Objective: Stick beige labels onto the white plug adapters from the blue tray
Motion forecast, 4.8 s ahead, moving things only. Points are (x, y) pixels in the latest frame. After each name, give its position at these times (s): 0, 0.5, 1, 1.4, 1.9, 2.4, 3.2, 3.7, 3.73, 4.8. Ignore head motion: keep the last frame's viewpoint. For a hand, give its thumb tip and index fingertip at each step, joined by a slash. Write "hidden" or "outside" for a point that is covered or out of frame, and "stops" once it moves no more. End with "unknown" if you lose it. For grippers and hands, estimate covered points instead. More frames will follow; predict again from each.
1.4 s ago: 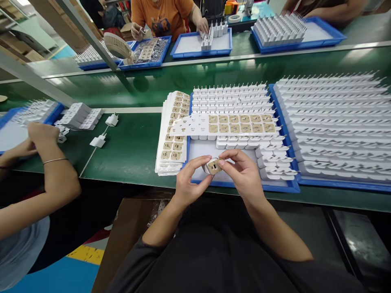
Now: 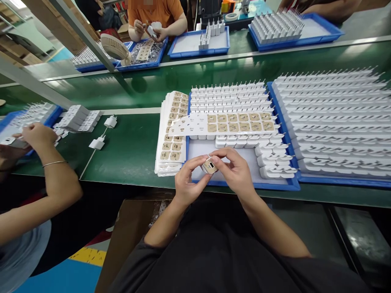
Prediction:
white plug adapter: (209, 166) (213, 166) (213, 170) (211, 168) (214, 168) (211, 169) (195, 170) (145, 154) (139, 153) (101, 144)
beige label: (210, 166) (214, 165) (213, 172) (211, 170) (214, 167) (211, 170) (198, 171) (181, 220) (179, 220) hidden
left hand: (209, 174)/(205, 159) (211, 173)/(207, 165) (214, 175)/(208, 173) (213, 175)/(204, 170) (213, 175)/(206, 169) (214, 176)/(204, 170) (200, 174)/(193, 166) (149, 155)/(135, 146) (143, 154)/(130, 146) (149, 140)/(149, 136)
right hand: (213, 157)/(209, 158) (207, 167)/(211, 160) (214, 165)/(212, 163) (217, 165)/(212, 161) (207, 172)/(212, 160) (216, 165)/(212, 161) (203, 163)/(199, 165) (181, 212)/(180, 216) (180, 213)/(178, 217) (223, 144)/(217, 139)

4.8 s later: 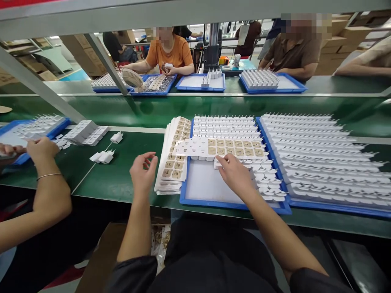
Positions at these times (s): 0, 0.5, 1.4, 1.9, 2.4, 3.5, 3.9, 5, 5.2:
white plug adapter: (218, 163) (213, 170) (204, 155) (206, 156) (206, 178) (207, 188) (207, 187) (203, 183) (208, 184)
beige label: (212, 151) (212, 151) (212, 151) (211, 151) (223, 178) (213, 186) (212, 187) (206, 183) (210, 185)
left hand: (155, 157)/(154, 154) (215, 177)/(220, 180) (198, 149)/(202, 149) (201, 150)/(205, 149) (215, 185)/(209, 167) (215, 195)/(210, 180) (215, 195)/(209, 180) (210, 190)/(202, 177) (211, 191)/(205, 179)
right hand: (221, 165)/(216, 160) (226, 176)/(226, 177) (211, 150)/(207, 148) (217, 141)/(216, 143) (226, 173)/(227, 171) (217, 181)/(219, 179) (214, 181)/(218, 176) (208, 186)/(206, 176) (203, 191)/(209, 178)

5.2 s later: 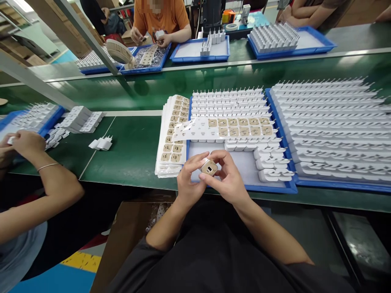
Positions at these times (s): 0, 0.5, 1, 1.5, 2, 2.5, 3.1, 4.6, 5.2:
white plug adapter: (208, 167) (205, 169) (207, 171) (206, 170) (172, 158) (113, 146) (107, 145) stops
white plug adapter: (230, 146) (230, 146) (230, 146) (230, 146) (230, 146) (230, 146) (229, 145) (204, 141) (198, 128)
beige label: (209, 168) (206, 171) (207, 173) (207, 171) (184, 199) hidden hidden hidden hidden
left hand: (211, 174)/(203, 162) (210, 173)/(204, 166) (211, 173)/(205, 169) (212, 175)/(203, 165) (182, 161)/(169, 152) (117, 146)/(107, 145) (116, 150)/(99, 152) (203, 133)/(207, 133) (207, 115)/(203, 117)
right hand: (201, 174)/(208, 161) (210, 167)/(208, 163) (211, 167)/(209, 165) (209, 165)/(206, 163) (188, 198)/(183, 200) (170, 217)/(161, 215) (232, 144)/(226, 140) (212, 123)/(209, 120) (214, 120)/(210, 123)

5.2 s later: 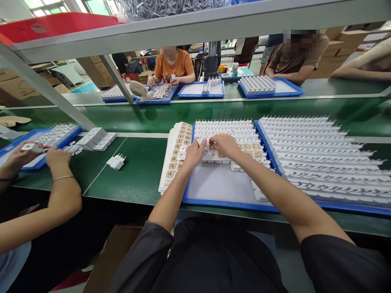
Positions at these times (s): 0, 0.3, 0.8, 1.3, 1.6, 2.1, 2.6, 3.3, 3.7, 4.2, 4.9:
white plug adapter: (199, 150) (200, 149) (210, 175) (209, 184) (212, 186) (211, 186) (211, 186) (210, 186) stops
beige label: (212, 144) (219, 139) (217, 183) (213, 200) (218, 191) (214, 188) (213, 188) (211, 187) stops
left hand: (207, 139)/(204, 141) (207, 141)/(205, 141) (214, 182)/(207, 164) (212, 191)/(209, 175) (213, 195)/(210, 179) (214, 196)/(213, 179) (214, 195)/(214, 178) (214, 194)/(213, 178) (212, 194)/(209, 177) (212, 192)/(209, 178) (213, 193)/(207, 179)
right hand: (213, 143)/(210, 145) (222, 135)/(221, 136) (223, 178)/(223, 177) (220, 194)/(220, 195) (225, 186)/(225, 188) (219, 181)/(221, 183) (218, 181)/(219, 182) (215, 181)/(217, 182) (213, 182)/(213, 174) (208, 191)/(212, 178) (212, 189)/(212, 177)

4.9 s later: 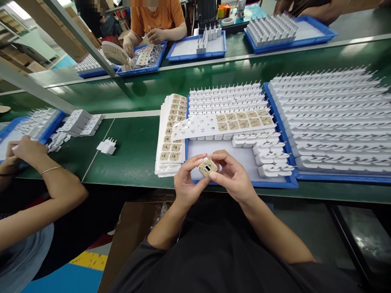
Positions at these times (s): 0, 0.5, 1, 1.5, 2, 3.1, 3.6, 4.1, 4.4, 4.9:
white plug adapter: (206, 167) (207, 168) (207, 168) (206, 169) (155, 154) (114, 148) stops
white plug adapter: (238, 141) (238, 141) (238, 141) (238, 141) (238, 141) (237, 139) (216, 146) (209, 137) stops
beige label: (207, 168) (208, 173) (206, 169) (207, 170) (181, 217) hidden hidden hidden hidden hidden
left hand: (211, 176)/(203, 162) (214, 173)/(207, 169) (212, 174)/(201, 165) (212, 174)/(204, 164) (163, 153)/(151, 144) (144, 133)/(138, 128) (219, 152)/(224, 151) (206, 124)/(210, 130) (208, 125)/(211, 128) (208, 127)/(211, 130)
right hand: (209, 173)/(209, 159) (211, 167)/(210, 165) (211, 171)/(205, 160) (210, 161)/(206, 162) (179, 209)/(175, 211) (233, 144)/(227, 139) (226, 145)/(230, 144) (222, 123)/(218, 123) (221, 126)/(217, 125) (222, 127)/(220, 129)

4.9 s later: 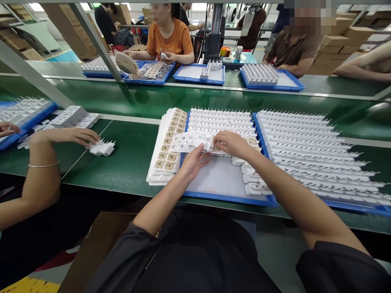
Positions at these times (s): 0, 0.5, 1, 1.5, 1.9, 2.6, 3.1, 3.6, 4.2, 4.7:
white plug adapter: (205, 152) (207, 159) (206, 184) (203, 181) (203, 184) (202, 184) (203, 184) (202, 183) (199, 182) (186, 179)
beige label: (217, 147) (233, 159) (214, 191) (212, 189) (206, 184) (205, 183) (206, 183) (204, 182) (200, 181) (185, 177)
left hand: (205, 142)/(207, 146) (215, 165)/(212, 154) (214, 194)/(209, 178) (206, 191)/(204, 171) (207, 193)/(208, 171) (206, 194)/(209, 171) (207, 194)/(209, 171) (206, 193)/(209, 171) (202, 190)/(205, 169) (188, 184)/(190, 165)
right hand: (217, 144)/(215, 146) (235, 154)/(237, 153) (216, 183)/(219, 181) (213, 181)/(216, 181) (210, 177)/(213, 177) (209, 177)/(212, 178) (210, 176)/(212, 177) (209, 175)/(211, 176) (202, 174)/(205, 174) (188, 171)/(189, 171)

